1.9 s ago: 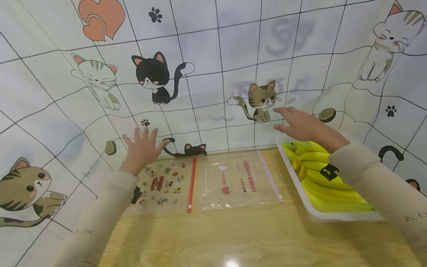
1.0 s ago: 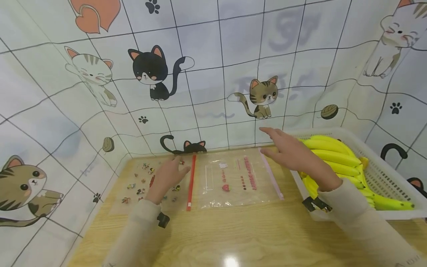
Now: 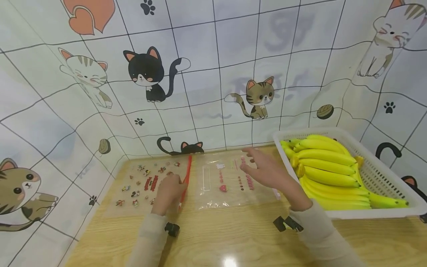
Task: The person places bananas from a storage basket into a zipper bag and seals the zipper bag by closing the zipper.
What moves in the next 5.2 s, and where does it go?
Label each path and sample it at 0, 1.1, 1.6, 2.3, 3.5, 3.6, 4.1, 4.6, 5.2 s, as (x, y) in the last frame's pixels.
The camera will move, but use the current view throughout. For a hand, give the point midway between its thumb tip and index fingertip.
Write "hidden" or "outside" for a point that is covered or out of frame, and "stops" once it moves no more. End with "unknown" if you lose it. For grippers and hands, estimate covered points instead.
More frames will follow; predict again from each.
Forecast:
clear printed bag with red zipper: (148, 185) (161, 181) (179, 178) (190, 176) (205, 186) (206, 187) (208, 193) (207, 196) (204, 198)
left hand: (181, 189) (195, 174) (212, 176) (224, 178) (219, 177) (218, 176) (218, 176) (215, 178) (204, 177)
right hand: (243, 157) (236, 165) (233, 167) (226, 172) (236, 173) (235, 175) (232, 177) (236, 174) (241, 176)

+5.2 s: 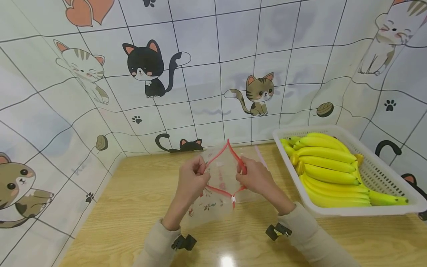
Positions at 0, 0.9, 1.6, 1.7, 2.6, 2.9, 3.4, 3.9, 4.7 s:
clear printed bag with red zipper: (210, 197) (209, 190) (204, 197) (202, 197) (201, 196) (200, 196) stops
left hand: (205, 175) (193, 171) (203, 169) stops
right hand: (242, 174) (244, 174) (235, 178) (234, 178) (231, 180) stops

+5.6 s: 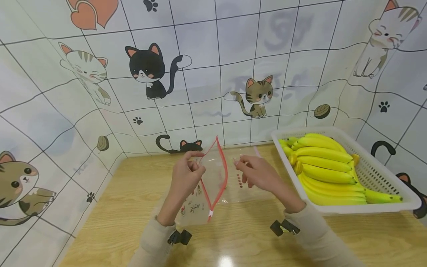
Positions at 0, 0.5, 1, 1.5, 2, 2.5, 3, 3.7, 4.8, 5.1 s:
bunch of three yellow bananas: (322, 164) (322, 164) (322, 164) (322, 164) (322, 164) (322, 164) (322, 164) (318, 165) (318, 163) (316, 158)
right hand: (238, 168) (247, 162) (256, 154) (264, 152) (273, 139) (282, 131) (290, 148) (295, 160) (298, 148) (300, 139)

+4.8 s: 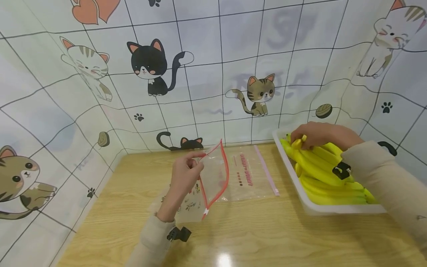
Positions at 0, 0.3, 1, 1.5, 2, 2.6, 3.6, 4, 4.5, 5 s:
bunch of three yellow bananas: (319, 163) (318, 158) (300, 136) (273, 145) (253, 161) (233, 162) (237, 167) (234, 169) (228, 175) (228, 175)
right hand: (299, 147) (302, 139) (304, 109) (281, 116) (259, 131) (248, 135) (239, 142) (236, 143) (231, 149) (230, 152)

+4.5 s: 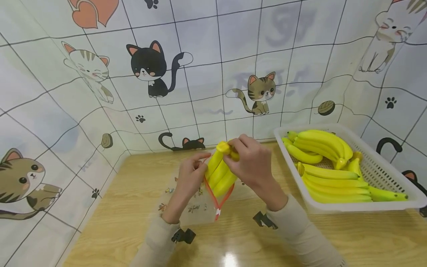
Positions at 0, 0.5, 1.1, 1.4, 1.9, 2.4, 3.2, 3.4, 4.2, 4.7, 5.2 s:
bunch of three yellow bananas: (221, 173) (220, 174) (220, 176) (219, 177) (221, 179) (222, 181) (220, 183) stops
right hand: (231, 148) (230, 152) (229, 154) (227, 156) (227, 157) (228, 158) (227, 160) stops

